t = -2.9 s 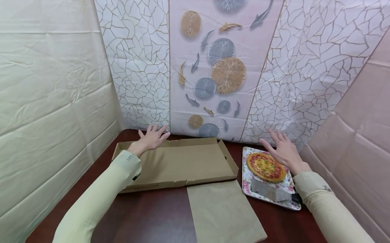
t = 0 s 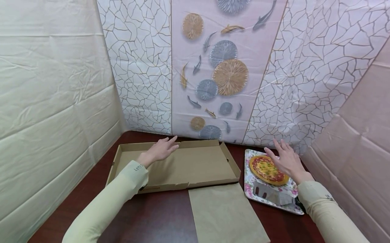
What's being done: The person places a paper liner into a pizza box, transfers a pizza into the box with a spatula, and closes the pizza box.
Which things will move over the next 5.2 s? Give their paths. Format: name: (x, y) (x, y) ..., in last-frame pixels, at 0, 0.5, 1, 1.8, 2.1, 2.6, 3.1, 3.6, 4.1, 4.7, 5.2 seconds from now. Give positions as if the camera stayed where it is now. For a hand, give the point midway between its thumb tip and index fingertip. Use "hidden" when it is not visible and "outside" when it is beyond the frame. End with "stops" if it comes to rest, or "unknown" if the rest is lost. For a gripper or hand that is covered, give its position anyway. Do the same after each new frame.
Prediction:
left hand: (182, 140) (187, 145) (191, 150) (196, 161) (198, 163) (201, 168) (205, 171) (209, 177) (213, 187) (210, 207) (211, 200)

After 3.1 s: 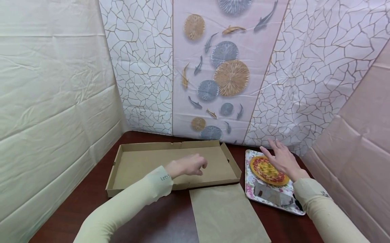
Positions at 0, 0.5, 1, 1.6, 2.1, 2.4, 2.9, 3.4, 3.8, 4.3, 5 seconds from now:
left hand: (206, 171) (210, 177) (214, 188) (211, 207) (212, 200) (213, 199) (216, 199) (217, 202) (217, 201) (218, 199) (222, 197)

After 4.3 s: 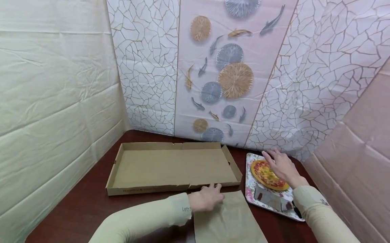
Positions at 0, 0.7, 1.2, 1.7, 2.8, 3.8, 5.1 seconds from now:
brown paper liner: (227, 221) (227, 221) (229, 217) (230, 217) (225, 216) (210, 204) (189, 190)
left hand: (219, 202) (223, 199) (218, 199) (220, 195) (217, 187) (204, 172) (188, 160)

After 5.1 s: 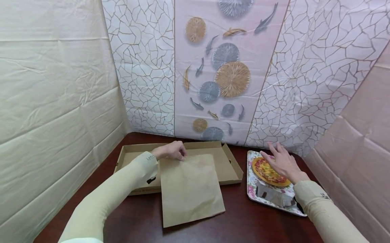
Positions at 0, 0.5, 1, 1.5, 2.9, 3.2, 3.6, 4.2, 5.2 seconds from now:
brown paper liner: (190, 189) (182, 184) (174, 181) (167, 180) (152, 166) (152, 164) (152, 162) stops
left hand: (188, 159) (182, 156) (175, 154) (168, 153) (156, 142) stops

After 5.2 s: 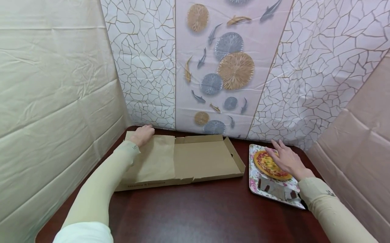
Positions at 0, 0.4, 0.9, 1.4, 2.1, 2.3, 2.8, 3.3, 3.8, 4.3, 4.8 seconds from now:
left hand: (155, 135) (155, 137) (155, 139) (155, 140) (155, 141) (154, 143) (158, 158) (159, 165) (158, 163) (163, 150) (162, 145)

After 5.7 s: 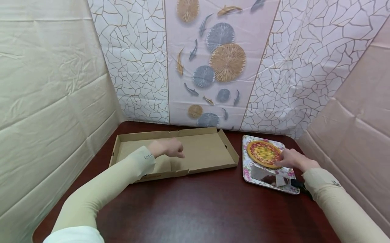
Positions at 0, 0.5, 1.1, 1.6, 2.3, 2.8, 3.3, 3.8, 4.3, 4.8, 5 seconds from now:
metal spatula with black handle: (276, 180) (276, 180) (276, 180) (276, 180) (276, 180) (277, 180) (278, 178) (280, 174) (283, 171) (293, 175) (296, 175)
left hand: (184, 156) (185, 164) (188, 166) (208, 163) (239, 178) (246, 180) (247, 182) (245, 183) (243, 183) (248, 185) (250, 185)
right hand: (281, 165) (291, 175) (294, 179) (296, 183) (296, 183) (297, 184) (299, 181) (296, 174) (302, 172) (315, 175) (319, 176)

